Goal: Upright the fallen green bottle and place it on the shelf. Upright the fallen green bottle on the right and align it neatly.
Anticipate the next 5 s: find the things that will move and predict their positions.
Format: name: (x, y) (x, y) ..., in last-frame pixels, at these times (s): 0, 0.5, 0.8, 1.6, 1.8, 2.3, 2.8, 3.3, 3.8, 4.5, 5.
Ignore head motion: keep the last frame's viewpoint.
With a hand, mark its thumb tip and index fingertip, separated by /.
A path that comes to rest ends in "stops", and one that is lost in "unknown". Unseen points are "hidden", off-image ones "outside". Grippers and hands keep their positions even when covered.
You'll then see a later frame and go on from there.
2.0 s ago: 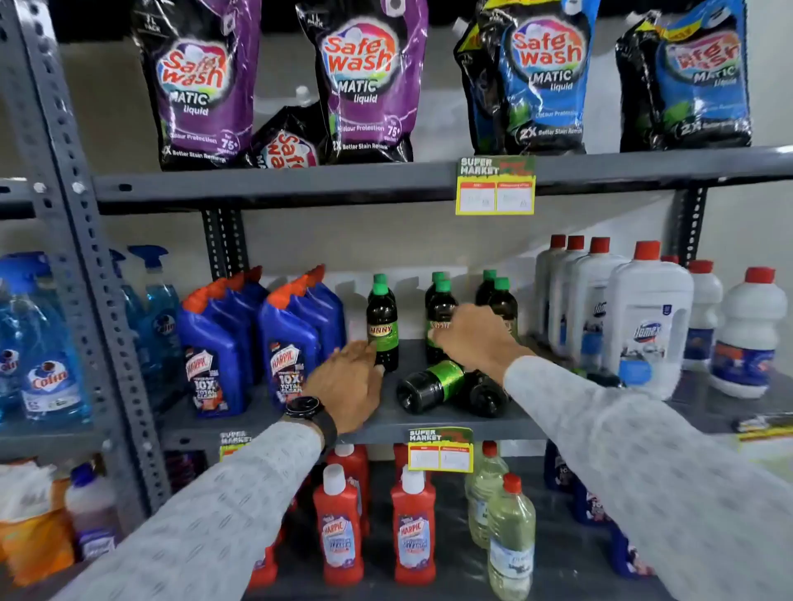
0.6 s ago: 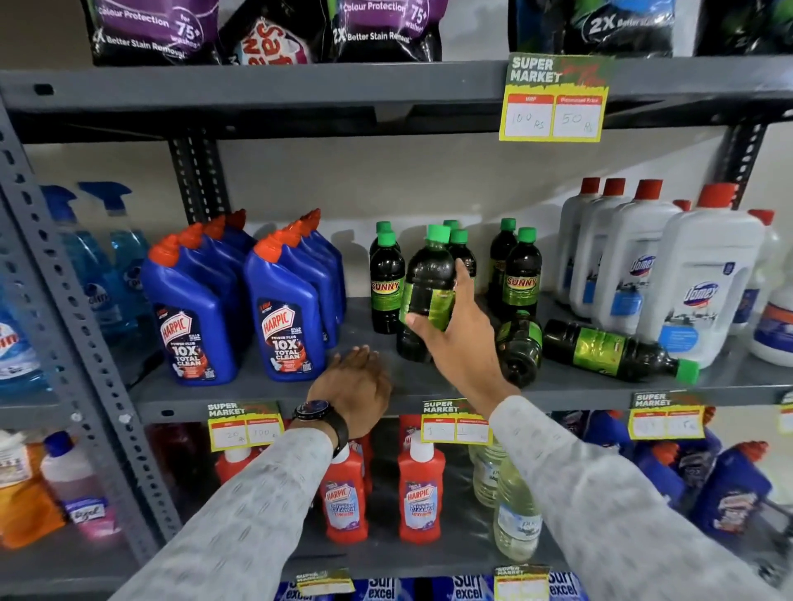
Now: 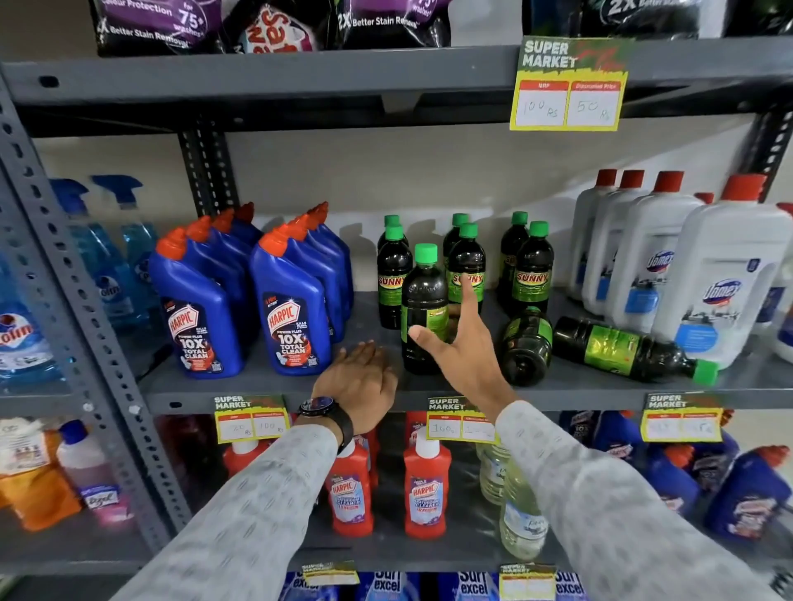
dark Sunny bottle with green cap: (527, 347) (527, 347) (527, 347) (527, 347) (527, 347) (527, 347) (519, 330) (508, 311) stops
right hand: (412, 331)/(460, 275) (416, 334)/(437, 301) (416, 344)/(440, 301) (412, 345)/(441, 304) (413, 335)/(441, 296) (497, 323)/(536, 334) (494, 309)/(512, 311) (483, 334)/(523, 300) (494, 335)/(507, 304) (481, 342)/(520, 304) (481, 339)/(524, 306)

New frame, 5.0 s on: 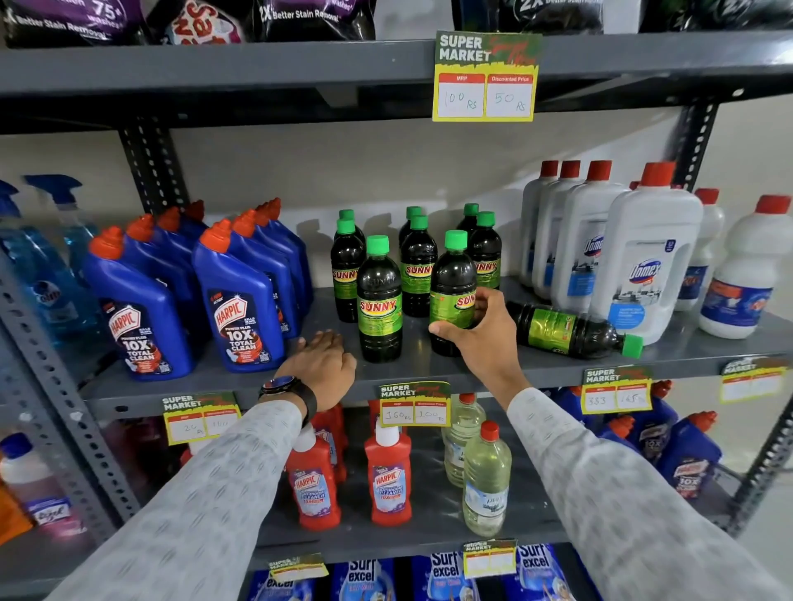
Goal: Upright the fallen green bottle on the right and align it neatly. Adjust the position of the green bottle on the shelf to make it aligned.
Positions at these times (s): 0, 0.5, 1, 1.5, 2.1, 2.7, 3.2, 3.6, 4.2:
dark Sunny bottle with green cap: (564, 332) (564, 332) (564, 332) (564, 332) (570, 334) (564, 283) (528, 296) (521, 295) (521, 295)
right hand: (430, 326)/(470, 293) (435, 325)/(472, 299) (470, 309)/(495, 287) (533, 317)/(535, 293) (610, 331)/(630, 326) (596, 238)/(600, 238) (534, 245)/(519, 239) (515, 250)/(507, 218) (499, 329)/(533, 291)

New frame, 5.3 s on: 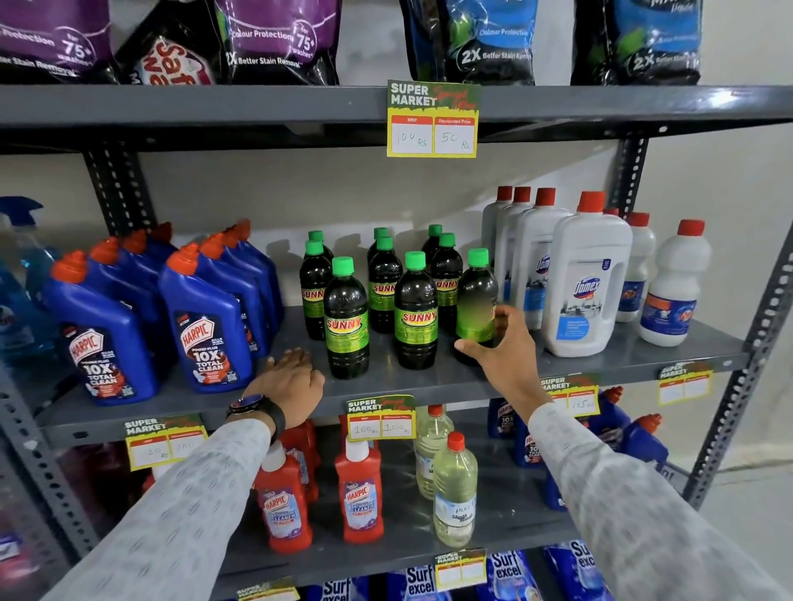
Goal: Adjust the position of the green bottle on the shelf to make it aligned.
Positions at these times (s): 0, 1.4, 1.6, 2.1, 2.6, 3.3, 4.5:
dark Sunny bottle with green cap: (346, 322) (347, 320) (345, 322) (313, 324) stops
dark Sunny bottle with green cap: (415, 313) (416, 314) (415, 314) (393, 318) stops
left hand: (314, 370)/(306, 351) (361, 362)/(334, 321) (354, 361)/(334, 324) (324, 365)/(310, 328) (324, 364)/(309, 328) (308, 386)/(291, 371) (307, 385)/(289, 365)
right hand: (456, 343)/(490, 313) (402, 356)/(428, 327) (406, 352)/(431, 326) (385, 360)/(408, 327) (383, 361)/(409, 324) (461, 349)/(493, 321) (463, 354)/(492, 320)

